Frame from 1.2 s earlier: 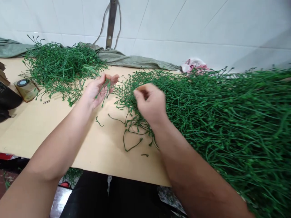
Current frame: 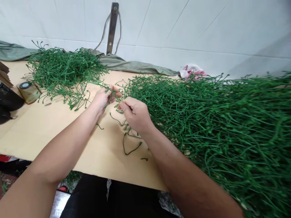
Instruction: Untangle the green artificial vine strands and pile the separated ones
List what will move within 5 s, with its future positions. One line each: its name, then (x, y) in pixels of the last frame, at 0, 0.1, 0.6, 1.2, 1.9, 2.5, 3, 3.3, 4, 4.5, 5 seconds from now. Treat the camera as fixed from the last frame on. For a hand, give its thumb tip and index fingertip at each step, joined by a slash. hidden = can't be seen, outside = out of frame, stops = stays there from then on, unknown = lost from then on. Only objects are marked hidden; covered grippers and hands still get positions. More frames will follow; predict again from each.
tangled bunch of green vine strands: (114, 94) (113, 95) (117, 99) (111, 96) (114, 93) (112, 92) (110, 90) (116, 94) (118, 93) (133, 81) (128, 87)
left hand: (113, 85)/(117, 90) (112, 88)/(114, 92) (115, 92)/(115, 97) (108, 88)/(108, 92) (124, 95)/(120, 102) (126, 100)/(119, 106) (116, 94)/(114, 100) (126, 102)/(121, 109) unknown
right hand: (121, 103)/(122, 111) (119, 105)/(121, 113) (127, 99)/(124, 106) (121, 103)/(121, 112) (116, 107)/(114, 105) (122, 104)/(119, 108) (115, 109)/(110, 111) (146, 90)/(150, 83) (127, 97)/(127, 99) (156, 78)/(152, 91) (144, 80)/(145, 94)

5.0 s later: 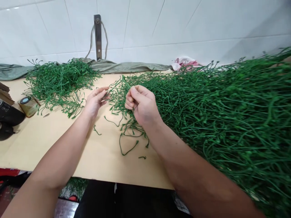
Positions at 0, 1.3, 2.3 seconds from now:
tangled bunch of green vine strands: (116, 91) (116, 93) (108, 98)
left hand: (107, 89)/(108, 88) (107, 88)/(107, 91) (109, 90)/(105, 94)
right hand: (128, 83)/(132, 95) (131, 82)/(136, 98) (111, 107)/(111, 107)

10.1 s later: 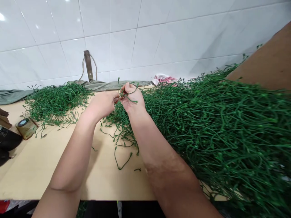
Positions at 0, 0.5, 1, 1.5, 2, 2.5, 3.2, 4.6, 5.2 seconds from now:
tangled bunch of green vine strands: (116, 109) (115, 120) (107, 115) (106, 112) (106, 113) (102, 120) (95, 109) (101, 106) (100, 105)
green vine strand: (127, 93) (135, 96) hidden hidden hidden hidden hidden hidden hidden
green vine strand: hidden hidden hidden hidden (117, 92) (155, 87) hidden hidden hidden
left hand: (115, 100)/(117, 104) (117, 111)/(119, 116) (113, 101)/(112, 107) (110, 102)/(110, 107) (113, 100)/(111, 106) (117, 105)/(113, 112) (104, 84)/(105, 92) (114, 90)/(108, 96) (107, 91)/(106, 97)
right hand: (126, 76)/(125, 89) (140, 84)/(142, 92) (127, 82)/(131, 81) (107, 97)/(109, 96) (118, 86)/(119, 92) (149, 85)/(150, 85) (99, 97)/(101, 96) (109, 86)/(111, 90) (117, 85)/(116, 88)

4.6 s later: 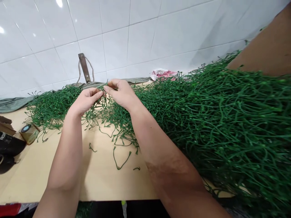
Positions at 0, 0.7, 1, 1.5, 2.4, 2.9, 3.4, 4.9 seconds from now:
tangled bunch of green vine strands: (96, 108) (96, 107) (97, 111) (113, 126) (100, 113) (107, 115) (99, 115) (96, 111)
green vine strand: (105, 88) (106, 87) (112, 91) (127, 92) hidden hidden hidden hidden
green vine strand: hidden hidden hidden hidden (107, 90) (115, 93) hidden hidden
left hand: (106, 92)/(102, 98) (101, 93)/(101, 99) (103, 96)/(105, 103) (124, 115)/(121, 121) (104, 95)/(105, 102) (112, 99)/(111, 106) (105, 97)/(106, 106) (98, 91)/(99, 96)
right hand: (103, 88)/(105, 91) (111, 87)/(110, 89) (111, 81)/(116, 90) (128, 90)/(131, 93) (108, 89)/(111, 96) (115, 85)/(118, 92) (137, 82)/(137, 80) (106, 86)/(106, 93)

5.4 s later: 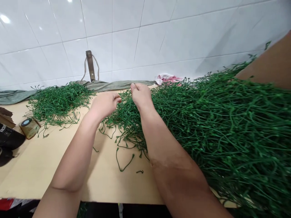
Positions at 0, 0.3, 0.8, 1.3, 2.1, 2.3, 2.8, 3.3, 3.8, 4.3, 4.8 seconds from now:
tangled bunch of green vine strands: (110, 116) (109, 120) (100, 115) (102, 116) (89, 112) (95, 108) (100, 108) (102, 110) (95, 109) (96, 109) (97, 110)
green vine strand: hidden hidden hidden (116, 93) (195, 80) hidden hidden hidden hidden hidden hidden
left hand: (119, 99)/(120, 104) (120, 103)/(121, 110) (111, 96)/(112, 101) (112, 98)/(112, 103) (98, 90)/(100, 96) (101, 84)/(104, 89) (108, 85)/(110, 88) (113, 86)/(114, 96) (102, 89)/(102, 90) (102, 86)/(101, 92) (103, 90)/(101, 95)
right hand: (130, 84)/(133, 92) (138, 84)/(139, 93) (134, 82)/(139, 77) (115, 91)/(109, 90) (151, 75)/(151, 74) (143, 80)/(147, 72) (100, 94)/(102, 92) (108, 89)/(109, 87) (109, 90)/(110, 97) (114, 84)/(114, 93) (113, 85)/(115, 90)

